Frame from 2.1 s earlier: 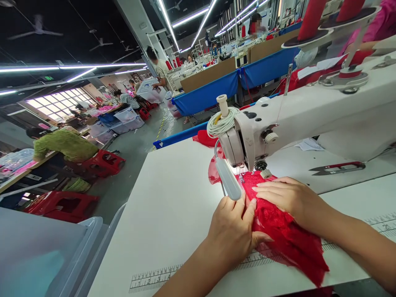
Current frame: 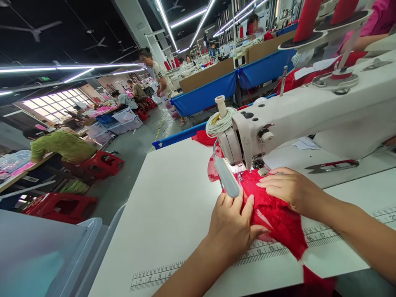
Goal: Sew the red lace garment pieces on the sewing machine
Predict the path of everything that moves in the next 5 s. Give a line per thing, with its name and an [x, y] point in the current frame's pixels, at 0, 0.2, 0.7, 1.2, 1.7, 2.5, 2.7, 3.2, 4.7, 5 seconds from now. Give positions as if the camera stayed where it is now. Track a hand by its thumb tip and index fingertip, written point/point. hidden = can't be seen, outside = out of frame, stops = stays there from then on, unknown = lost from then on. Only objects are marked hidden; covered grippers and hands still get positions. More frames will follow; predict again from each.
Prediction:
red lace garment piece: [270, 210] [270, 208] [268, 206] [265, 203] [265, 202] [265, 206] [263, 204] [252, 199] [250, 193] [249, 192]
red lace garment piece: [316, 283] [316, 283] [316, 283] [316, 283] [316, 283] [316, 283] [316, 283] [316, 283] outside outside
left hand: [271, 229]/[253, 197] [270, 226]/[252, 193] [267, 222]/[251, 191] [256, 210]/[246, 193] [216, 153]/[214, 145] [263, 228]/[258, 235] [254, 227]/[251, 235] [254, 228]/[251, 229] [239, 203]/[244, 226] [241, 204]/[241, 226]
right hand: [273, 188]/[261, 194] [273, 186]/[263, 194] [273, 183]/[263, 193] [268, 187]/[259, 191] [265, 182]/[253, 183] [270, 195]/[253, 187] [281, 190]/[259, 187] [267, 194]/[260, 196] [264, 204]/[267, 200] [267, 180]/[273, 190]

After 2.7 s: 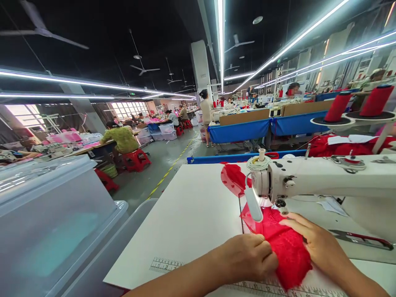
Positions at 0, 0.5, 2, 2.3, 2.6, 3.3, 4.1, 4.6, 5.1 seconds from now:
red lace garment piece: [280, 241] [270, 231] [270, 223] [269, 222] [267, 222] [273, 237] [271, 230] [274, 223] [272, 235]
left hand: [268, 254]/[264, 261] [267, 261]/[264, 259] [260, 225]/[259, 250] [262, 226]/[257, 249] [262, 229]/[259, 251] [263, 247]/[266, 243] [254, 233]/[254, 232] [257, 224]/[250, 221] [252, 229]/[252, 239]
right hand: [300, 237]/[278, 225] [285, 230]/[278, 231] [281, 237]/[284, 236] [287, 218]/[291, 231] [282, 232]/[278, 233] [291, 239]/[282, 244] [280, 230]/[272, 232] [289, 222]/[282, 227] [284, 234]/[276, 242]

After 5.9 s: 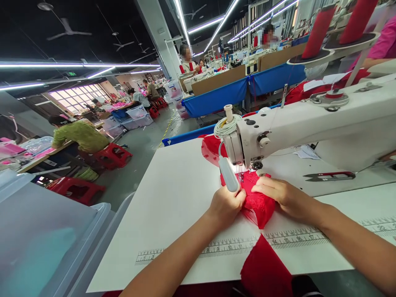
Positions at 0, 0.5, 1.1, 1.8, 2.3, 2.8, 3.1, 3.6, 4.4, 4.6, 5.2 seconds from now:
left hand: [235, 195]/[238, 203] [240, 198]/[247, 193] [236, 198]/[244, 193] [236, 196]/[241, 192] [234, 196]/[243, 189] [235, 197]/[244, 191] [236, 200]/[243, 188] [237, 197]/[243, 198] [234, 196]/[240, 193] stops
right hand: [265, 192]/[256, 201] [260, 189]/[258, 200] [265, 193]/[258, 199] [264, 192]/[257, 196] [265, 190]/[250, 190] [266, 187]/[261, 197] [266, 186]/[263, 195] [265, 186]/[260, 196] [264, 185]/[260, 197] [264, 185]/[261, 197] [265, 184]/[266, 197]

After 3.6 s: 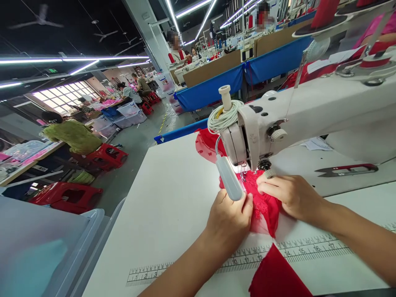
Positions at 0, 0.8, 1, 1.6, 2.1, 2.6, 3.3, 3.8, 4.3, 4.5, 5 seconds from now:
red lace garment piece: [260, 201] [258, 200] [260, 201] [261, 199] [259, 197] [251, 184] [252, 185] [251, 188] [256, 192] [255, 192] [258, 196]
left hand: [240, 201]/[247, 202] [237, 199]/[243, 195] [238, 200]/[246, 195] [238, 201]/[246, 194] [240, 199]/[249, 200] [237, 187]/[229, 195] [253, 194]/[241, 204] [244, 200]/[239, 210] [240, 202]/[237, 209] [239, 201]/[239, 210] [241, 204]/[246, 214]
right hand: [273, 187]/[267, 198] [271, 186]/[267, 200] [272, 186]/[268, 200] [272, 185]/[275, 199] [270, 192]/[263, 197] [262, 182]/[276, 197] [267, 183]/[277, 195] [264, 188]/[262, 192] [287, 193]/[264, 192] [288, 198]/[268, 199] [286, 200]/[275, 206]

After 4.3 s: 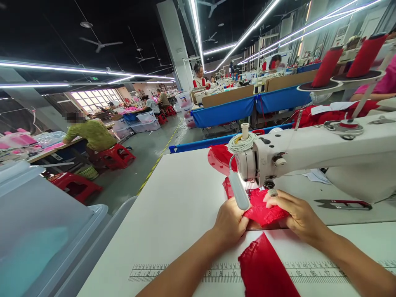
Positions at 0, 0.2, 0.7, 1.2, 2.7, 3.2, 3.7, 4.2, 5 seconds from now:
left hand: [245, 215]/[243, 220] [244, 215]/[244, 222] [245, 217]/[249, 228] [278, 250]/[257, 225] [278, 251]/[258, 220] [273, 241]/[255, 217] [272, 241]/[253, 210] [271, 244]/[253, 207] [269, 243]/[252, 204]
right hand: [288, 214]/[267, 209] [288, 218]/[270, 216] [287, 221]/[276, 224] [292, 225]/[278, 224] [291, 222]/[280, 222] unknown

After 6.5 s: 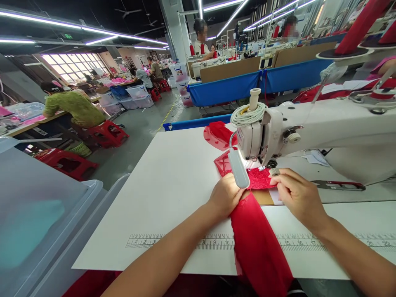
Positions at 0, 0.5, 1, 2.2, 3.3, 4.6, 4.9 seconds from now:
red lace garment piece: [255, 178] [253, 176] [252, 181] [254, 183] [224, 161] [222, 159] [222, 157]
red lace garment piece: [259, 243] [260, 239] [258, 243] [264, 246] [264, 237] stops
left hand: [246, 184]/[244, 194] [246, 185]/[249, 189] [246, 188]/[243, 196] [279, 236]/[254, 194] [275, 224]/[253, 186] [272, 220]/[250, 187] [264, 213]/[249, 186]
right hand: [282, 183]/[269, 185] [261, 184]/[255, 186] [264, 187]/[255, 182] [268, 184]/[268, 194] [263, 189]/[250, 188] stops

